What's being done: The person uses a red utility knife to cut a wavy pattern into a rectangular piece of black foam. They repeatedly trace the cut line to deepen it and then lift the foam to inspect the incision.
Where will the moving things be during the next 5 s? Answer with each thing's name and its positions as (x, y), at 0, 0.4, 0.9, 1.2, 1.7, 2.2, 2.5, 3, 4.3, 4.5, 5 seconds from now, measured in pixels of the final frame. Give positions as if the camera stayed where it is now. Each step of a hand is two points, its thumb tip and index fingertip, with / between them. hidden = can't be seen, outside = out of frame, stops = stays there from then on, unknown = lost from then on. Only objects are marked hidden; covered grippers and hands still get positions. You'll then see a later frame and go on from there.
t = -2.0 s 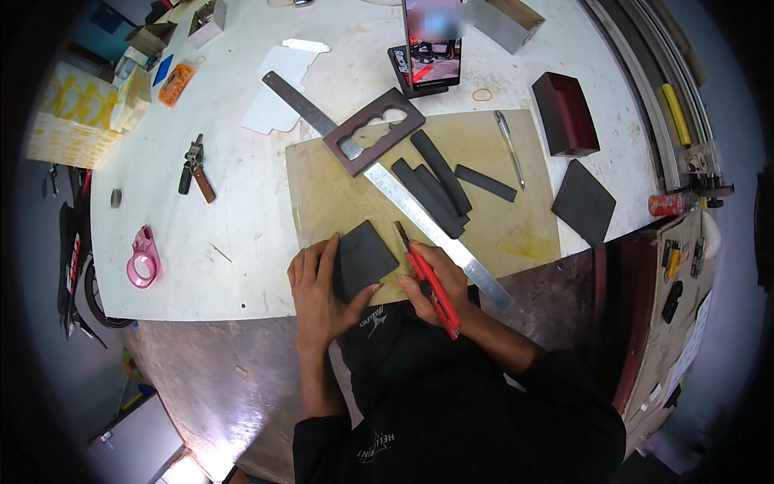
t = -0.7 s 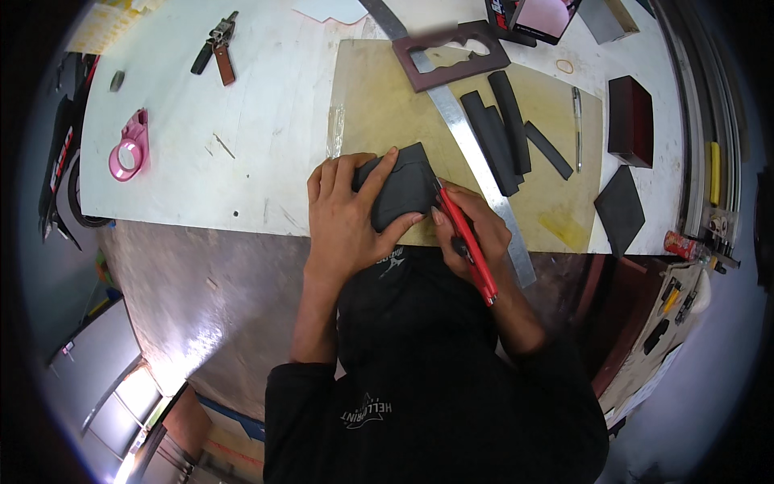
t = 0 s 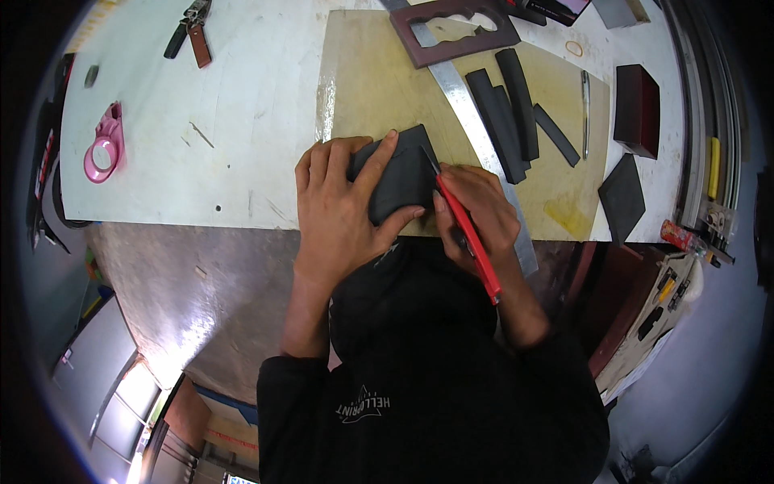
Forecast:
black foam rectangle with wavy cuts: (397, 177) (395, 174) (400, 172) (401, 176) (374, 164) (373, 166) (373, 167) (380, 169) (389, 167) stops
red utility knife: (468, 235) (468, 236) (467, 244) (483, 249) (533, 212) (512, 178) (511, 172) (499, 201) (496, 189) (497, 175) (494, 150)
left hand: (414, 209)/(394, 134) (407, 205)/(396, 130) (406, 208)/(393, 137) (402, 212)/(397, 138) (395, 195)/(406, 146) (395, 190)/(405, 143) (395, 190)/(406, 142) (397, 187)/(408, 140) (395, 184)/(396, 139) (395, 183)/(394, 139) (397, 181)/(401, 138)
right hand: (441, 196)/(446, 174) (442, 203)/(443, 172) (439, 216)/(444, 176) (451, 219)/(454, 187) (484, 197)/(482, 167) (454, 184)/(437, 166) (451, 181)/(431, 161) (454, 195)/(420, 162) (447, 176)/(427, 159) (433, 187)/(427, 164) (427, 176)/(424, 159)

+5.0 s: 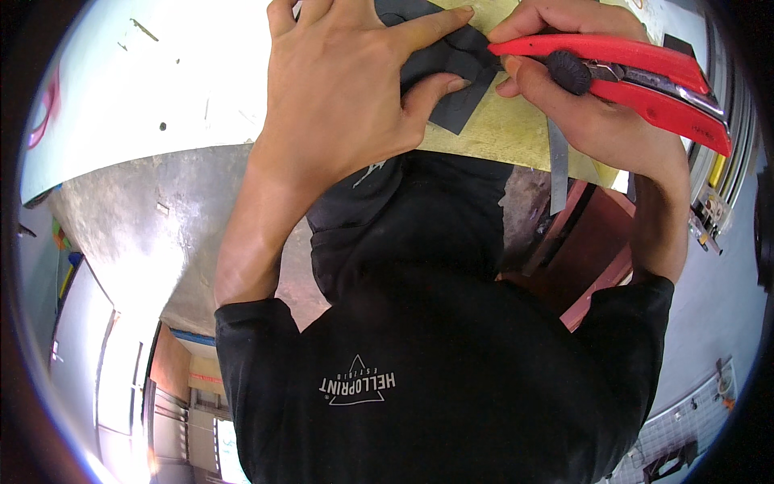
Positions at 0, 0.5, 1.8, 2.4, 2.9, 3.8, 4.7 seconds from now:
black foam rectangle with wavy cuts: (428, 58) (421, 65) (494, 206) (466, 172) (427, 75) (410, 7) outside
red utility knife: (614, 73) (698, 203) (602, 156) (581, 134) (601, 152) (580, 182) (509, 128)
left hand: (438, 77)/(453, 21) (435, 85)/(421, 18) (481, 119)/(479, 129) (461, 127)/(441, 85) (386, 68)/(364, 25) (364, 57)/(324, 24) (359, 47)/(331, 64)
right hand: (506, 76)/(504, 52) (661, 158)/(645, 153) (535, 164)/(532, 135) (537, 131)/(517, 110) (635, 129)/(568, 116) (632, 242)/(578, 139) (498, 157)/(506, 96)

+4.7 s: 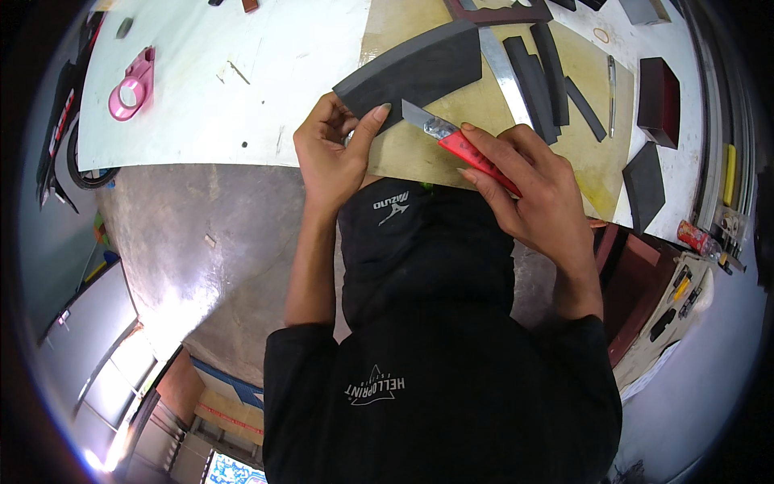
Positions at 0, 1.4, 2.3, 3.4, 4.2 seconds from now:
black foam rectangle with wavy cuts: (411, 73) (406, 106) (419, 112) (425, 122) (421, 74)
red utility knife: (474, 151) (581, 140) (521, 154) (539, 128) (483, 150)
left hand: (382, 109)/(364, 119) (424, 158)/(387, 93) (417, 174)/(399, 92) (399, 159)/(426, 114) (398, 90)/(409, 59)
right hand: (471, 175)/(466, 129) (634, 205)/(562, 128) (481, 136)/(485, 105) (491, 120)/(494, 87) (445, 131)/(442, 95)

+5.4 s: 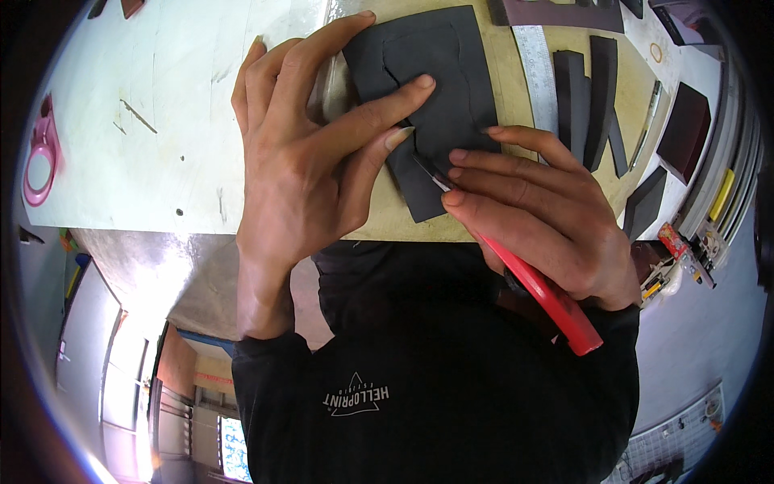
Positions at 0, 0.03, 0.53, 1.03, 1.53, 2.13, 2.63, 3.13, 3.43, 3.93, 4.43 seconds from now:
black foam rectangle with wavy cuts: (432, 106) (432, 106) (428, 115) (419, 102) (428, 112) (429, 111) (430, 115) (421, 123) (422, 120) (425, 134) (450, 137)
red utility knife: (520, 266) (521, 265) (544, 260) (573, 240) (527, 243) (506, 249) (498, 253) (549, 252) (527, 250) (525, 239) (582, 153)
left hand: (374, 128)/(418, 89) (373, 129)/(417, 89) (381, 144)/(411, 96) (396, 150)/(390, 92) (414, 134)/(429, 97) (412, 128)/(431, 96) (413, 128)/(431, 96) (403, 135)/(408, 98) (401, 134)/(411, 95) (400, 159)/(356, 89) (412, 200)/(390, 106)
right hand: (467, 227)/(455, 197) (468, 228)/(455, 196) (485, 244)/(468, 198) (534, 211)/(562, 171) (487, 197)/(506, 175) (464, 205)/(478, 174) (457, 205)/(478, 165) (508, 213)/(528, 176) (479, 192)/(506, 172) (487, 200)/(517, 161) (516, 94)/(541, 55)

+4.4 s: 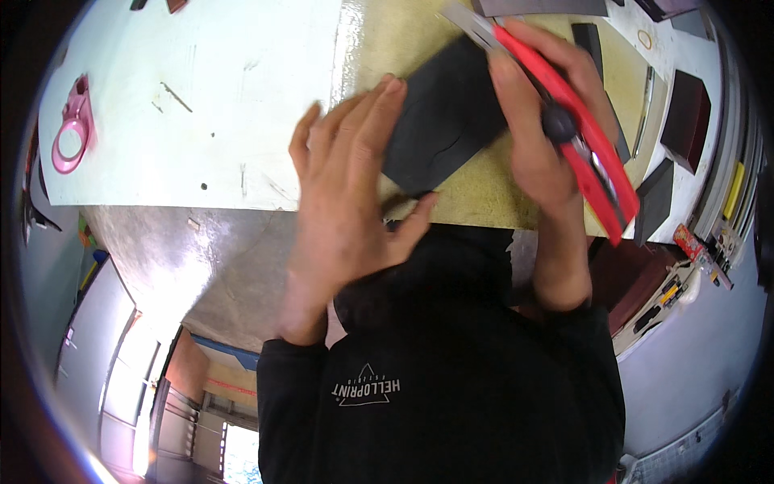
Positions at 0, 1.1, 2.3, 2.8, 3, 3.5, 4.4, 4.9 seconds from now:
black foam rectangle with wavy cuts: (445, 117) (417, 139) stops
red utility knife: (562, 115) (531, 143) (506, 167) (511, 161) (515, 159) (506, 169) (504, 181) (508, 182)
left hand: (416, 182)/(389, 88) (384, 119)/(388, 64) (457, 225)/(380, 74) (447, 216)/(383, 75) (446, 214)/(383, 75) (444, 205)/(381, 74) stops
right hand: (495, 69)/(511, 33) (469, 124)/(465, 90) (447, 116)/(431, 89) (446, 118)/(422, 87) (453, 123)/(425, 85) (451, 142)/(434, 86) (439, 147)/(440, 92) (450, 144)/(442, 96)

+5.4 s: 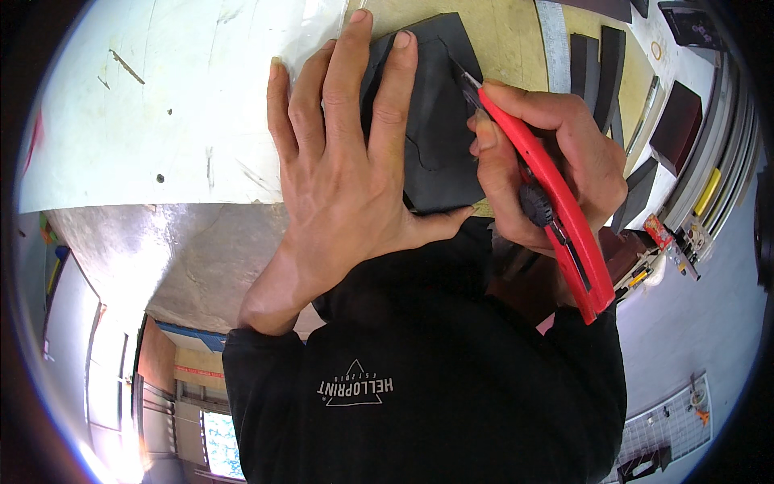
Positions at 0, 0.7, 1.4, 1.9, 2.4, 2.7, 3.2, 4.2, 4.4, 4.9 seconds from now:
red utility knife: (550, 189) (567, 186) (577, 184) (571, 207) (560, 220) (552, 228) (553, 225) (564, 226) (561, 234) (558, 245)
right hand: (477, 129)/(489, 91) (482, 142)/(488, 92) (499, 157)/(487, 104) (493, 160)/(489, 107) (489, 167)/(497, 122) (489, 161)/(499, 130) (473, 191)/(502, 123) (495, 196)/(495, 134) (495, 198)/(498, 145) (490, 199)/(505, 154)

